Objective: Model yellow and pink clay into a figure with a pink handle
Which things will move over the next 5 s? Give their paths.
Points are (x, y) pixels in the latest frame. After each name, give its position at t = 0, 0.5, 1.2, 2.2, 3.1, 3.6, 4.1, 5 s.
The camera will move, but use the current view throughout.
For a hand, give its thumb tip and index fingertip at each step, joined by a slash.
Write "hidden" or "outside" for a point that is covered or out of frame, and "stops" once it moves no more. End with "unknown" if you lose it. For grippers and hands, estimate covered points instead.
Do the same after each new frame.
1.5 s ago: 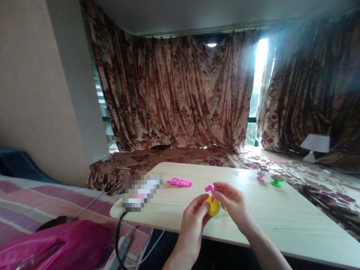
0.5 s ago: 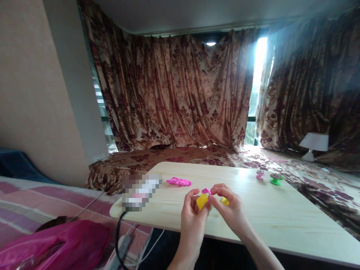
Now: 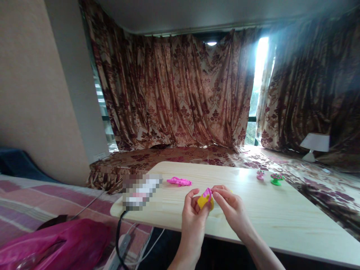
yellow clay dome with pink handle: (205, 200) (206, 200) (208, 199) (226, 193) (223, 196) (224, 200) (225, 204) (223, 201)
left hand: (209, 199)/(200, 191) (209, 200)/(204, 193) (214, 200)/(205, 191) (223, 191)/(219, 184) (228, 199)/(229, 195) (227, 200)/(231, 198) (224, 199)/(229, 197) (226, 203)/(225, 199)
right hand: (214, 194)/(208, 196) (214, 201)/(212, 196) (217, 199)/(214, 196) (230, 198)/(226, 186) (230, 196)/(227, 193) (230, 198)/(227, 198) (230, 200)/(227, 198) (227, 195)/(225, 195)

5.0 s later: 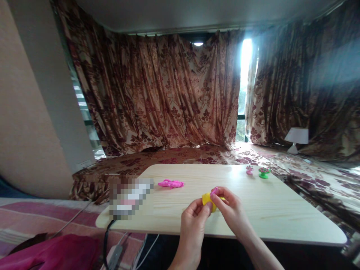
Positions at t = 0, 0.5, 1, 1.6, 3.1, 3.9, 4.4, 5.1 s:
yellow clay dome with pink handle: (209, 200) (214, 199) (211, 206) (210, 211) (215, 206) (216, 206) (213, 205) (219, 213)
left hand: (212, 202)/(212, 199) (210, 201)/(213, 200) (204, 192)/(206, 193) (206, 191)/(208, 193) (205, 194)/(207, 194) (207, 196)/(208, 195) (208, 206)/(212, 204) (211, 211)/(216, 209)
right hand: (213, 195)/(212, 195) (216, 204)/(216, 192) (214, 210)/(213, 198) (213, 216)/(210, 203) (220, 208)/(215, 197) (222, 207)/(216, 195) (224, 204)/(218, 195) (226, 206)/(219, 199)

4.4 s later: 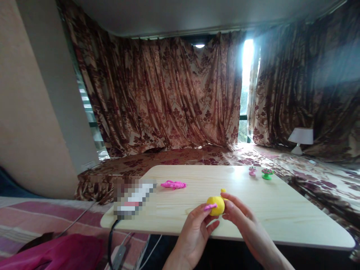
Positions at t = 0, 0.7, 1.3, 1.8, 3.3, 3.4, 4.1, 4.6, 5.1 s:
yellow clay dome with pink handle: (215, 205) (221, 213) (215, 212) (216, 212) (217, 203) stops
left hand: (211, 206)/(215, 204) (214, 211)/(219, 210) (211, 205)/(215, 207) (211, 206)/(215, 209) (213, 206)/(213, 205) (212, 208)/(213, 205) (211, 210)/(214, 208) (211, 208)/(212, 212) (208, 209)/(210, 197)
right hand: (227, 205)/(221, 195) (229, 207)/(222, 200) (220, 206)/(216, 204) (219, 204)/(216, 207) (221, 206)/(219, 200) (223, 207)/(221, 198) (225, 211)/(220, 198) (222, 208)/(219, 197) (226, 208)/(220, 200)

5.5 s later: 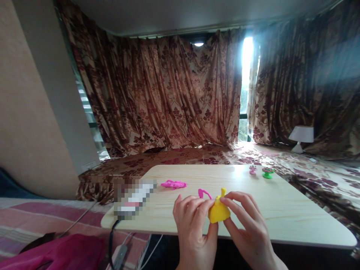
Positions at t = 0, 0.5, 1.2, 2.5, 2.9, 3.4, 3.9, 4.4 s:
yellow clay dome with pink handle: (218, 211) (218, 212) (218, 213) (217, 212) (218, 216) (221, 219) (221, 222) (218, 224)
left hand: (209, 213)/(215, 204) (209, 214)/(215, 206) (207, 215)/(213, 205) (206, 216)/(210, 209) (208, 219)/(213, 211) (217, 221)/(216, 212) (219, 221)/(218, 215) (214, 222)/(217, 217)
right hand: (228, 212)/(220, 202) (229, 213)/(221, 204) (229, 214)/(222, 203) (231, 220)/(225, 206) (235, 221)/(226, 211) (230, 201)/(223, 201) (222, 206)/(219, 215) (216, 208)/(216, 216)

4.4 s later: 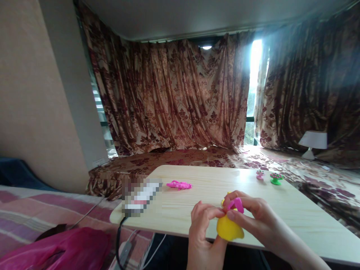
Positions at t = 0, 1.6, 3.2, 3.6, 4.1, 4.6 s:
yellow clay dome with pink handle: (229, 227) hidden (203, 190) (221, 208) (232, 216) (233, 215)

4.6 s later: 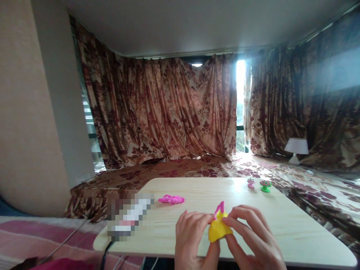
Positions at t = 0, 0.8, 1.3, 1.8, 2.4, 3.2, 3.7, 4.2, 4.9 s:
left hand: (208, 233)/(216, 219) (208, 232)/(211, 223) (209, 233)/(216, 225) (211, 234)/(217, 227) (208, 236)/(216, 230) (210, 233)/(215, 225) (211, 237)/(217, 228) stops
right hand: (234, 229)/(226, 223) (230, 230)/(223, 215) (233, 231)/(224, 224) (233, 236)/(222, 231) (235, 234)/(226, 227) (233, 232)/(224, 223) (233, 235)/(226, 230) (233, 232)/(223, 221) (232, 234)/(222, 225)

